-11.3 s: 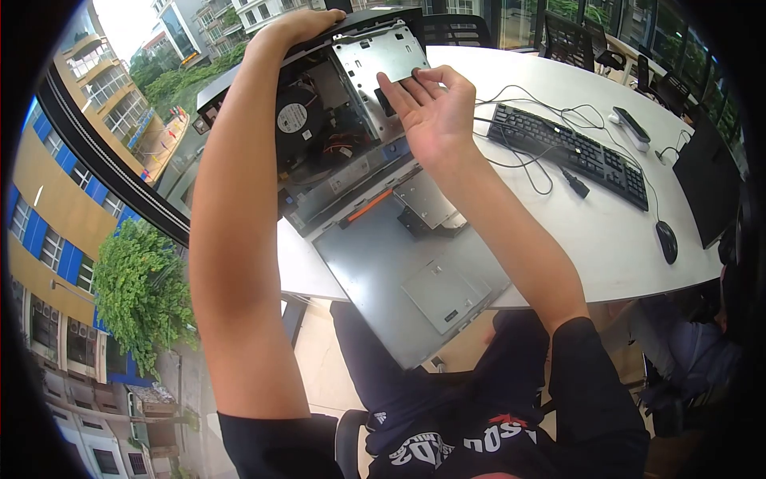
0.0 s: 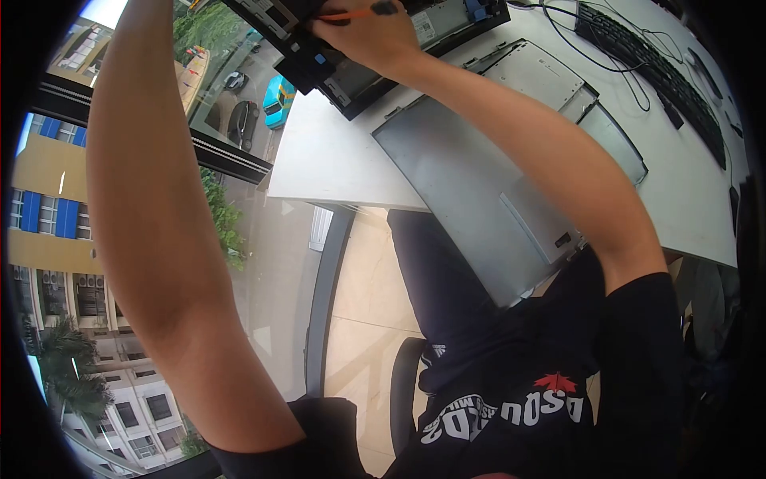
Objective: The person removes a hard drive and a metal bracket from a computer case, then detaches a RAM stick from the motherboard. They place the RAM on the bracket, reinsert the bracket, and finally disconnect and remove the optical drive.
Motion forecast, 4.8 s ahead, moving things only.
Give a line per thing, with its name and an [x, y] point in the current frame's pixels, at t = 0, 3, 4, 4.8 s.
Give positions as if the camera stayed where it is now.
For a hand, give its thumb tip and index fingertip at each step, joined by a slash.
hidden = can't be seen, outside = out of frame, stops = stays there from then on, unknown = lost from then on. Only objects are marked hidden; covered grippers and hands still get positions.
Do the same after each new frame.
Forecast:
orange SATA cable: hidden hidden [323, 22] [341, 14]

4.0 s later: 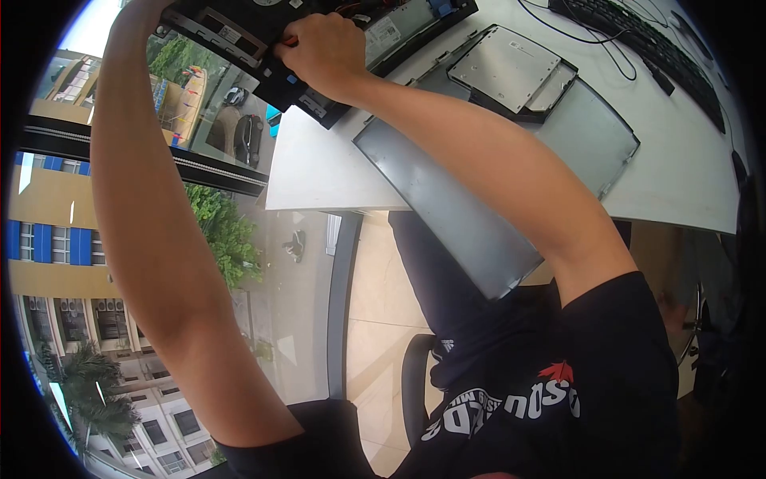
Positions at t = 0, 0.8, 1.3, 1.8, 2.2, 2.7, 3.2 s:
right hand: [279, 50]/[287, 43] [290, 45]/[304, 43] unknown

